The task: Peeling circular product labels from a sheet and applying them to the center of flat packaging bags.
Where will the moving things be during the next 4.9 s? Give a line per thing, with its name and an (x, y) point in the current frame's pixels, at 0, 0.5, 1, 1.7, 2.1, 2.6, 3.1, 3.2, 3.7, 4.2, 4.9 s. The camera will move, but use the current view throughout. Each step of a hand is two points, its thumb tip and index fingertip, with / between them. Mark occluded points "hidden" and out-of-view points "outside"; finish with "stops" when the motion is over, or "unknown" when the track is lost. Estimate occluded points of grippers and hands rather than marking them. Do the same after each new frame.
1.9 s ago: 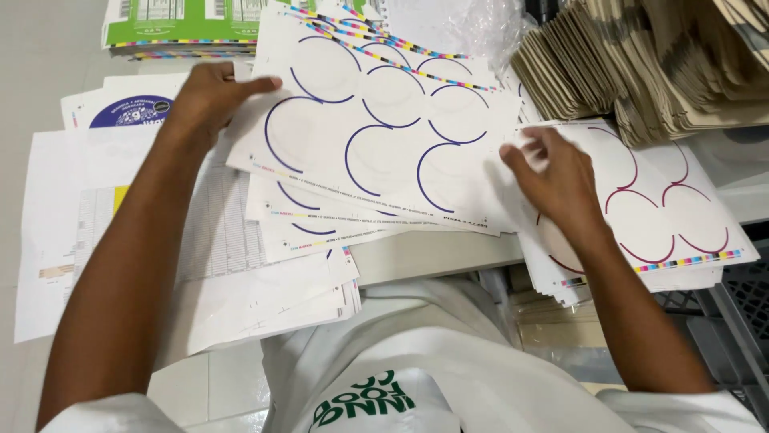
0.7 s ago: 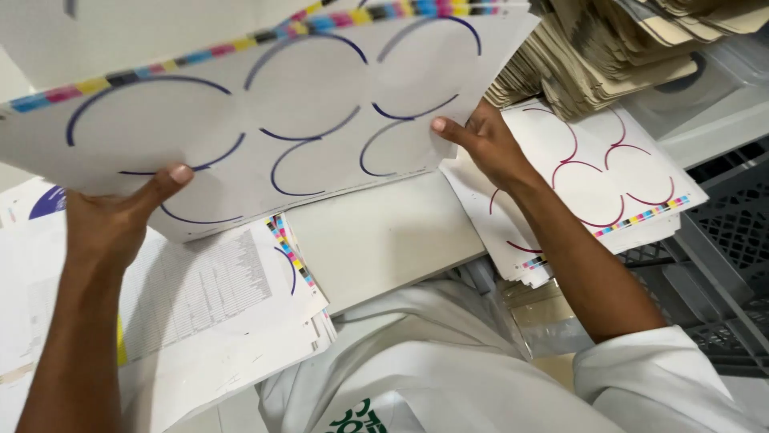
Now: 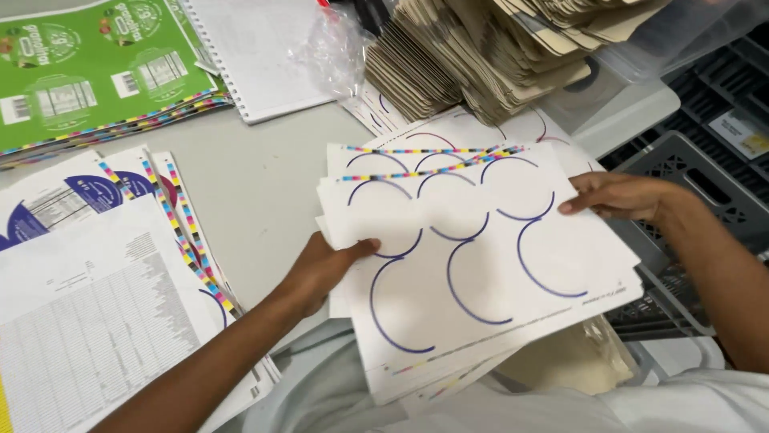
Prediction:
stack of white backing sheets with blue arcs: (469, 247) (497, 198) (487, 215) (475, 226) (476, 220) (485, 176) (485, 183) (478, 178) (482, 170) stops
tall pile of labeled kraft bags: (499, 48) (499, 48) (499, 48) (499, 48) (485, 59) (475, 50) (464, 35) (464, 35) (464, 35) (520, 3) outside
left hand: (378, 241)/(369, 219) (421, 211)/(422, 203) (414, 222)/(404, 224) (383, 234)/(377, 235) (389, 228)/(382, 228) (426, 186)/(415, 173) (424, 203)/(412, 219) (411, 193)/(406, 217) (460, 146)/(407, 141) (533, 4)/(480, 39) outside
right hand: (561, 211)/(568, 205) (567, 150)/(571, 142) (512, 142)/(499, 130) (498, 132)/(485, 128) (499, 123)/(493, 126) (503, 121)/(488, 113) (493, 136)/(486, 126) (475, 164)/(483, 143) (615, 60)/(584, 76) (618, 23)/(583, 37) outside/(505, 5)

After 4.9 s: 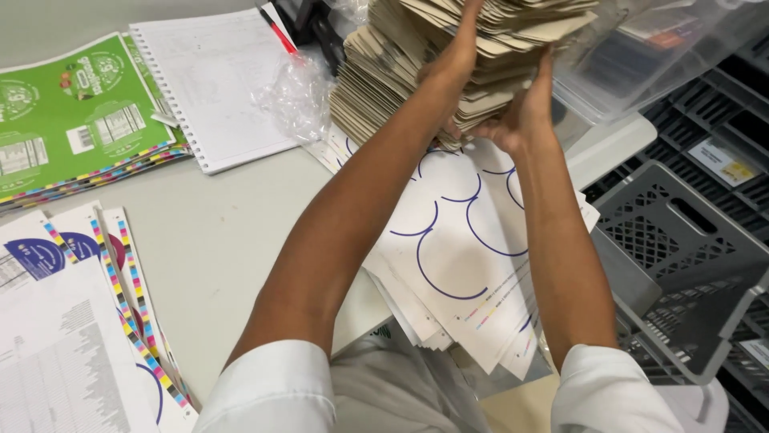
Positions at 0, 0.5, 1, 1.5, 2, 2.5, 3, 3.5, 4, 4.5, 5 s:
tall pile of labeled kraft bags: (469, 60) (455, 66) (374, 119) stops
printed spreadsheet with yellow column: (54, 361) (54, 361) (54, 361) (54, 361) outside (222, 105) (219, 81) (181, 79) stops
stack of green label sheets: (72, 120) (72, 120) (72, 120) (72, 120) (72, 120) (72, 120) outside outside outside outside outside
left hand: outside/(445, 50) (441, 1)/(446, 31) (157, 168)/(130, 143) outside outside outside (65, 217)/(49, 177) (14, 176)/(17, 160) outside (56, 158)/(36, 126) (50, 156)/(32, 121)
right hand: (554, 47)/(490, 63) (515, 56)/(478, 68) (369, 148)/(359, 159) (105, 319)/(109, 289) outside (216, 116)/(218, 109) (224, 108)/(221, 129) (137, 186)/(124, 181) (119, 172)/(121, 152) (161, 146)/(132, 127) (152, 133)/(139, 132)

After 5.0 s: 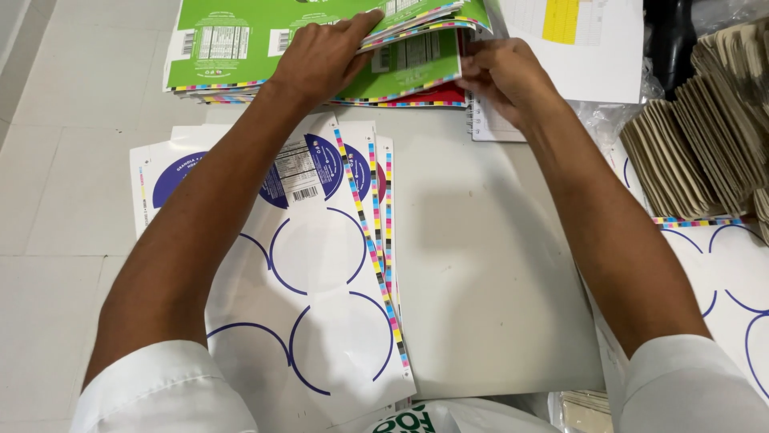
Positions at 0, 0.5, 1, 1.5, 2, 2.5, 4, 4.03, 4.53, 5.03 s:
stack of green label sheets: (324, 30) (308, 26) (239, 33) (188, 297) (299, 320) (327, 305) stops
left hand: (368, 53)/(377, 14) (347, 42)/(330, 2) outside/(96, 37) outside (165, 386)/(122, 358) (443, 349)/(415, 332) outside outside outside outside
right hand: (472, 69)/(459, 62) (381, 50)/(387, 55) (348, 51)/(360, 56) (399, 167)/(385, 159) (388, 195)/(391, 176) (511, 286)/(513, 262) outside outside outside outside

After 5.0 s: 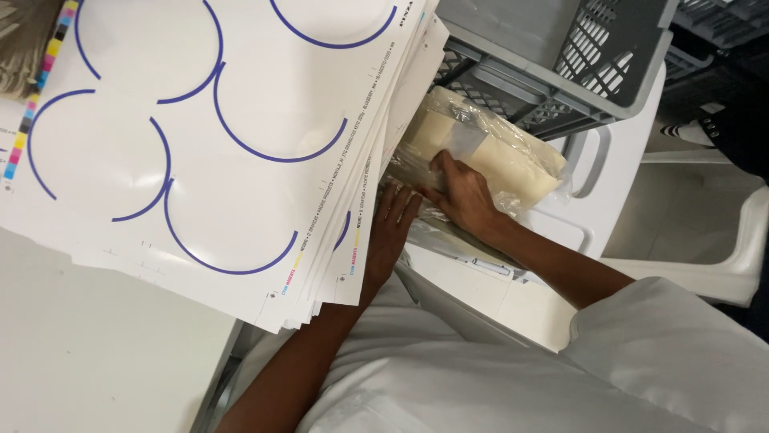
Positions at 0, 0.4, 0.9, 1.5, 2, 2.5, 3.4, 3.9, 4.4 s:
stack of flat beige bags: (487, 156) (486, 158) (388, 214) outside outside outside outside outside outside
clear plastic wrapper: (487, 144) (485, 146) (361, 227) outside outside outside outside outside outside
left hand: (408, 227)/(419, 196) (424, 227)/(418, 191) (444, 305)/(450, 263) outside outside outside outside outside outside
right hand: (423, 193)/(435, 168) (408, 177)/(414, 152) unknown

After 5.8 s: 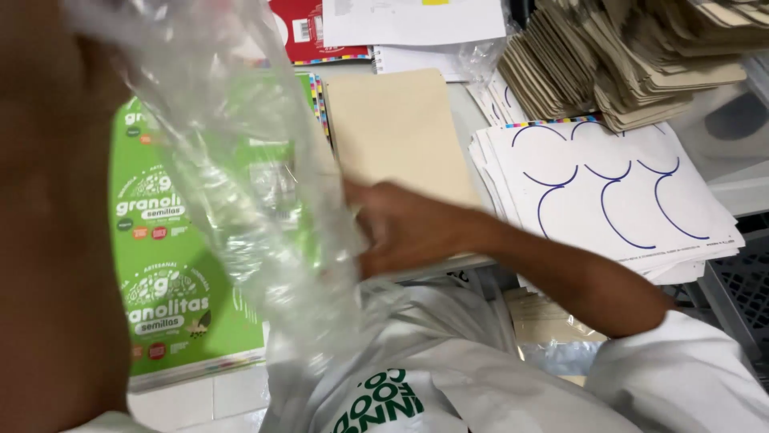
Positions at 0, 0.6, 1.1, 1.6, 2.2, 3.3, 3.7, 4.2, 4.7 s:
stack of flat beige bags: (402, 156) (402, 156) (402, 156) (402, 156) (409, 172) (383, 255) stops
clear plastic wrapper: (246, 180) (493, 34) (492, 40) (438, 164) stops
green granolitas label sheet: hidden hidden hidden hidden (225, 204) (223, 210) (221, 226) (218, 226) (213, 222)
round green nutrition label: hidden hidden hidden hidden (278, 194) (278, 194) (273, 200) (274, 211) (266, 212)
round green nutrition label: hidden hidden hidden hidden (269, 118) (269, 118) (256, 141) (264, 153) (259, 160)
right hand: (353, 257)/(338, 216) (482, 29)/(480, 16) (507, 32)/(509, 31) (456, 109)/(473, 110) (436, 159)/(454, 148) (449, 196)/(469, 154) (340, 299)/(318, 294) (320, 312)/(317, 309) (336, 298)/(356, 274)

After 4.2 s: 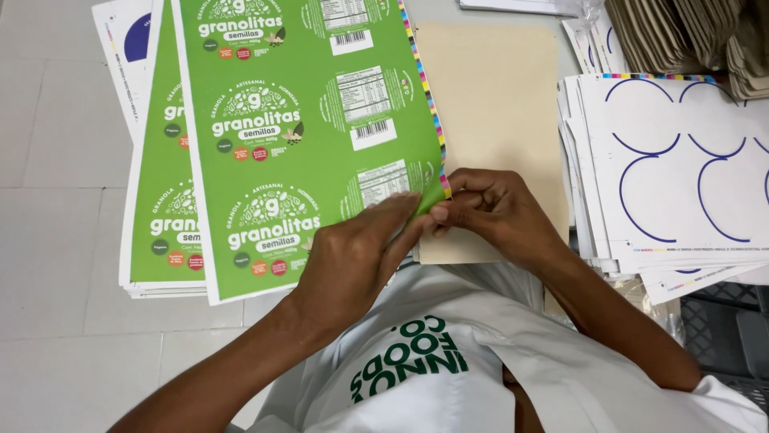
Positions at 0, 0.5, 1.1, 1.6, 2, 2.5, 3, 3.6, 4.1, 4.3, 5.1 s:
green granolitas label sheet: (310, 120) (305, 114) (371, 99) (368, 123) (371, 125) (371, 133) (378, 107) (381, 139) (394, 144) (412, 122) outside
round green nutrition label: (387, 190) (380, 187) (482, 86) (574, 374) stops
round green nutrition label: (367, 96) (360, 94) (419, 73) (421, 75) (433, 86) (432, 107) (343, 60) (384, 353) stops
round green nutrition label: (346, 14) (342, 20) (405, 5) outside (420, 7) (423, 17) (419, 7) outside outside outside (511, 60)
left hand: (418, 229)/(416, 199) (397, 205)/(403, 190) (446, 199)/(463, 163) (463, 119)/(450, 90) (429, 98)/(439, 103) (453, 111)/(454, 112) (299, 63)/(291, 79) (451, 91)/(441, 32) outside outside (501, 171)/(513, 51)
right hand: (433, 211)/(427, 209) (451, 194)/(472, 164) (515, 189)/(526, 173) (457, 133)/(450, 114) (457, 143)/(446, 127) (449, 156)/(440, 126) (488, 152)/(483, 134) (462, 63)/(455, 52) (469, 24)/outside (508, 0)/(501, 16) (583, 14)/(563, 71)

